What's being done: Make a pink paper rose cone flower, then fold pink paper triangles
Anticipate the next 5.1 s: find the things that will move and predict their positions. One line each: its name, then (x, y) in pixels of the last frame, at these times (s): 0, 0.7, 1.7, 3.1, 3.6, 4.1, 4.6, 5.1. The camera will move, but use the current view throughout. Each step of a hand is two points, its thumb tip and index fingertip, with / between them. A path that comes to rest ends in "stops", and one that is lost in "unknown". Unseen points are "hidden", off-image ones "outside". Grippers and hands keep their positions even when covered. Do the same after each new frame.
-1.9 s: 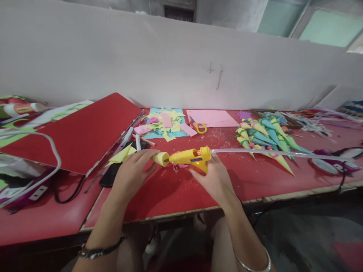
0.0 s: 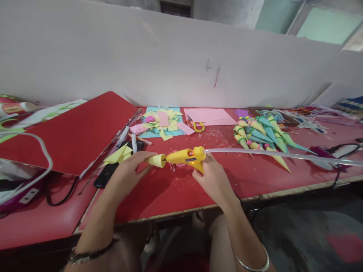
yellow paper cone: (157, 160) (156, 158) (151, 166) (151, 168) (150, 169) (149, 167) stops
left hand: (152, 164)/(156, 156) (153, 162)/(159, 159) (146, 160)/(145, 171) (148, 160)/(148, 169) (151, 158)/(147, 171) (151, 159)/(143, 175) (149, 158)/(141, 174) (149, 157)/(142, 171)
right hand: (198, 168)/(194, 157) (199, 166)/(195, 155) (190, 173)/(189, 162) (195, 169)/(190, 157) (184, 171)/(188, 157) (191, 171)/(188, 159) (195, 171)/(190, 158) (190, 170)/(191, 158)

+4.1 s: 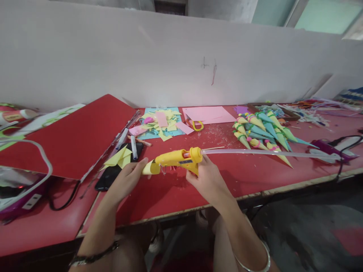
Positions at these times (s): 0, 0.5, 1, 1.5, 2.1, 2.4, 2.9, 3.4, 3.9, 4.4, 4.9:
yellow hot glue gun: (181, 159) (183, 158) (184, 160) (183, 160) (183, 159) (182, 159) (181, 159) (181, 160) (181, 163) (184, 161) (191, 153)
right hand: (191, 170)/(187, 159) (195, 171)/(189, 158) (190, 170)/(191, 157) (192, 171)/(190, 157) (195, 171)/(190, 157) (195, 170)/(190, 158) (194, 170)/(188, 160) (187, 170)/(187, 159) (193, 174)/(184, 160) (195, 171)/(189, 158) (196, 162)/(196, 154)

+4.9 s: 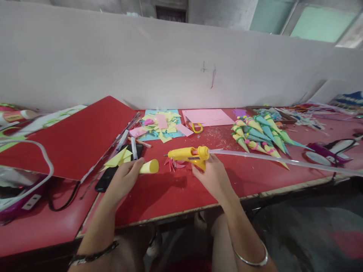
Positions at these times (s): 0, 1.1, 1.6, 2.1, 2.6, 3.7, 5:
yellow hot glue gun: (191, 155) (219, 142) (222, 141) stops
yellow paper cone: (148, 168) (146, 163) (148, 163) (145, 161) (145, 160) (160, 168) (159, 162)
pink folded paper rose swirl: (174, 164) (174, 164) (174, 164) (174, 164) (170, 161) (184, 159) (176, 194)
left hand: (146, 160)/(139, 173) (143, 156)/(138, 170) (145, 156)/(139, 171) (140, 154)/(135, 169) (141, 156)/(137, 170) (159, 164)/(154, 175) (181, 175)/(184, 167)
right hand: (195, 164)/(196, 156) (220, 150)/(222, 143) (222, 151)/(227, 145) (225, 159)/(232, 150) (176, 157)/(168, 148) (196, 155)/(194, 151) (196, 161)/(189, 160)

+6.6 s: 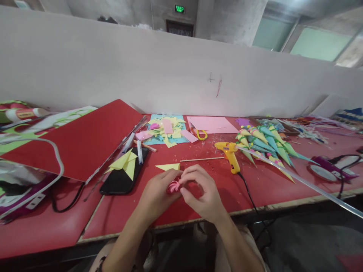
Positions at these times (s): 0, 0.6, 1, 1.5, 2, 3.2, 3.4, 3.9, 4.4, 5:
pink folded paper rose swirl: (175, 186) (171, 184) (173, 185) (179, 182) (182, 176) (187, 172) (187, 171) (187, 173) (186, 178) (178, 177)
left hand: (182, 187)/(184, 181) (175, 182)/(177, 176) (173, 181)/(172, 157) (181, 186)/(184, 171) (179, 177)/(186, 169) (184, 177)/(185, 167) (183, 176)/(185, 166) (183, 173)/(186, 167) (182, 185)/(185, 177) (181, 184)/(180, 171)
right hand: (184, 188)/(179, 185) (167, 194)/(170, 174) (170, 193)/(166, 173) (180, 184)/(177, 176) (185, 178)/(185, 171) (188, 173)/(187, 166) (187, 174)/(186, 167) (186, 175)/(185, 166) (180, 179)/(178, 172) (179, 186)/(177, 168)

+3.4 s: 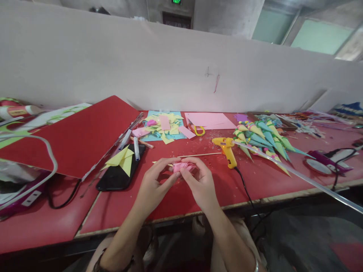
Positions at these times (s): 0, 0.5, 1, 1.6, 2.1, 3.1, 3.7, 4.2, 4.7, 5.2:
pink folded paper rose swirl: (182, 167) (183, 168) (182, 174) (174, 173) (169, 173) (170, 171) (174, 172) (175, 174) (175, 175) (178, 176)
left hand: (178, 171)/(180, 162) (178, 169)/(182, 162) (178, 180)/(181, 172) (176, 179)/(176, 166) (172, 177)/(173, 167) (173, 174)/(173, 162) (175, 177)/(175, 161) (174, 177)/(178, 161) (171, 179)/(175, 171) (173, 180)/(175, 177)
right hand: (183, 169)/(181, 162) (181, 170)/(180, 162) (176, 174)/(174, 168) (174, 182)/(171, 163) (175, 181)/(172, 163) (176, 177)/(173, 163) (180, 175)/(176, 164) (173, 183)/(172, 162) (172, 182)/(170, 166) (173, 180)/(171, 171)

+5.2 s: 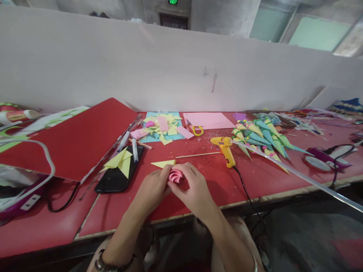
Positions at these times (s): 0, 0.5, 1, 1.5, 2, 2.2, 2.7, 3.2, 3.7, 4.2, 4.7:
yellow paper cone: (164, 163) (164, 163) (164, 163) (164, 163) (164, 163) (164, 163) (164, 163) (168, 168) (174, 168) stops
pink folded paper rose swirl: (176, 177) (182, 172) (181, 170) (181, 170) (181, 172) (183, 170) (185, 169) (190, 165) (191, 165) (189, 167) (188, 171)
left hand: (172, 181)/(174, 178) (179, 179)/(179, 168) (177, 173)/(178, 167) (176, 171)/(177, 166) (176, 172)/(178, 166) (177, 173)/(176, 166) (171, 172)/(172, 154) (167, 170)/(169, 168) (171, 172)/(174, 169) stops
right hand: (171, 181)/(169, 172) (179, 172)/(180, 168) (179, 171)/(179, 163) (177, 174)/(174, 166) (176, 176)/(174, 169) (179, 172)/(178, 168) (182, 169)/(182, 167) (187, 166)/(187, 163) (189, 164)/(190, 161) (184, 170)/(183, 167) (182, 173)/(181, 164)

